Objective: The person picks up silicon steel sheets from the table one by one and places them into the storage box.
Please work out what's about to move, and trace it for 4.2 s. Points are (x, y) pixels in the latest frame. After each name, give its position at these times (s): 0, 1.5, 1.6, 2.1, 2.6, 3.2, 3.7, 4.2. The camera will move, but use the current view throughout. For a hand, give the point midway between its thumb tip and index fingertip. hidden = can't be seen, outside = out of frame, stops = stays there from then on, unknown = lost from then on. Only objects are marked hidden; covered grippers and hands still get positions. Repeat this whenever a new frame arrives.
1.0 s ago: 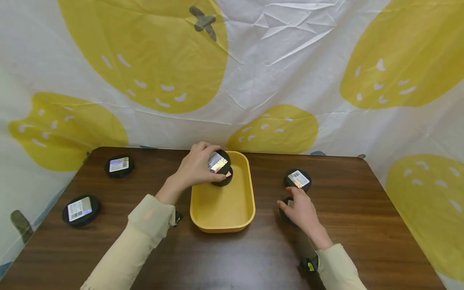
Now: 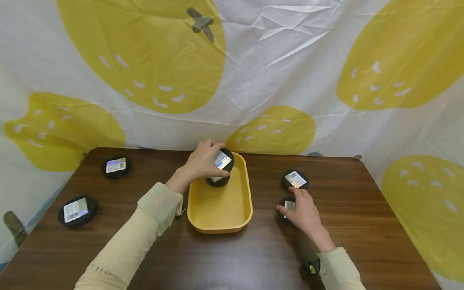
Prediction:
right hand: (277, 194) (283, 198) (283, 198) stops

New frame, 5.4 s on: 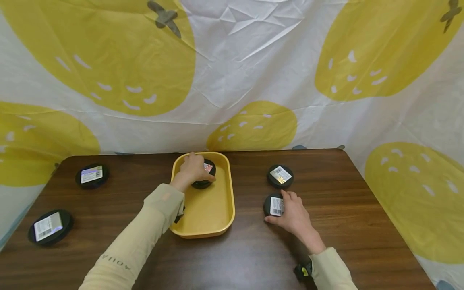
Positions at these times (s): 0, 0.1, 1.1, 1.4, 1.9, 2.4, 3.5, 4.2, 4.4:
black round disc with label: (276, 206) (276, 206) (276, 206) (274, 206) (271, 202) (264, 191) (237, 177) (231, 175) (229, 174)
left hand: (208, 173) (208, 172) (197, 156) (184, 154) (173, 154) (152, 156) (125, 171) (111, 180) (105, 185)
right hand: (268, 199) (268, 199) (267, 200) (266, 200) (263, 196) (255, 186) (229, 174) (224, 172) (222, 171)

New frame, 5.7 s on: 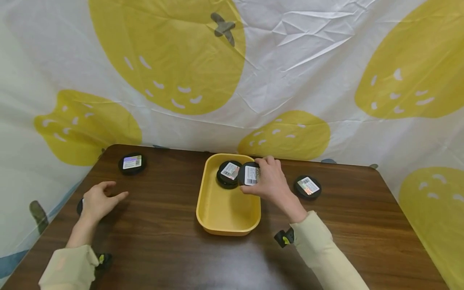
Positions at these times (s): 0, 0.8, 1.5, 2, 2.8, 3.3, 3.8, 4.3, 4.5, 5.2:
black round disc with label: (251, 176) (246, 173) (242, 171) (240, 171) (239, 170) (238, 170) stops
left hand: (126, 186) (118, 188) (114, 190) (110, 192) (108, 195) (105, 197) stops
right hand: (244, 173) (240, 170) (236, 168) (234, 168) (233, 169) (232, 168) stops

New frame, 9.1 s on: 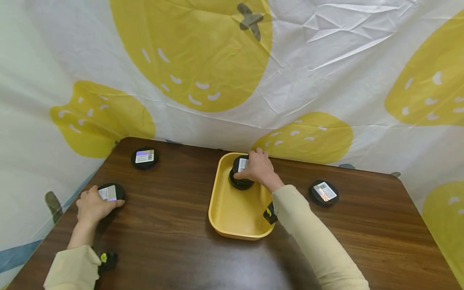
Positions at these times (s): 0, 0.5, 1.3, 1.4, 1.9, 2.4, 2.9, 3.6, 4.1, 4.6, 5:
black round disc with label: (109, 194) (109, 194) (109, 194) (109, 194) (109, 194) (110, 192) (114, 189) (123, 185) (125, 182) (131, 179) (136, 177)
left hand: (115, 192) (115, 192) (114, 192) (114, 192) (114, 192) (115, 190) (119, 185) (127, 182) (130, 180) (136, 176) (141, 174)
right hand: (238, 164) (238, 166) (237, 166) (237, 166) (238, 162) (254, 155) (268, 159) (279, 167) (280, 171) (283, 173) (285, 174)

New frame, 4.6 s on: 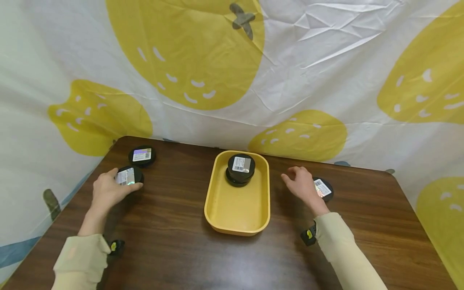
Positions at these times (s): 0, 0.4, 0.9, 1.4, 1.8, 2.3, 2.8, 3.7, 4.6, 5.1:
black round disc with label: (128, 177) (134, 175) (140, 173) (147, 172) (153, 171) (162, 171) (167, 170) (188, 171) (205, 173) (217, 175)
left hand: (133, 174) (138, 172) (144, 170) (150, 169) (155, 169) (165, 167) (171, 167) (189, 169) (206, 171) (217, 173)
right hand: (279, 170) (281, 172) (284, 174) (285, 175) (286, 175) (288, 175) (289, 176) (291, 177) (295, 178) (297, 180)

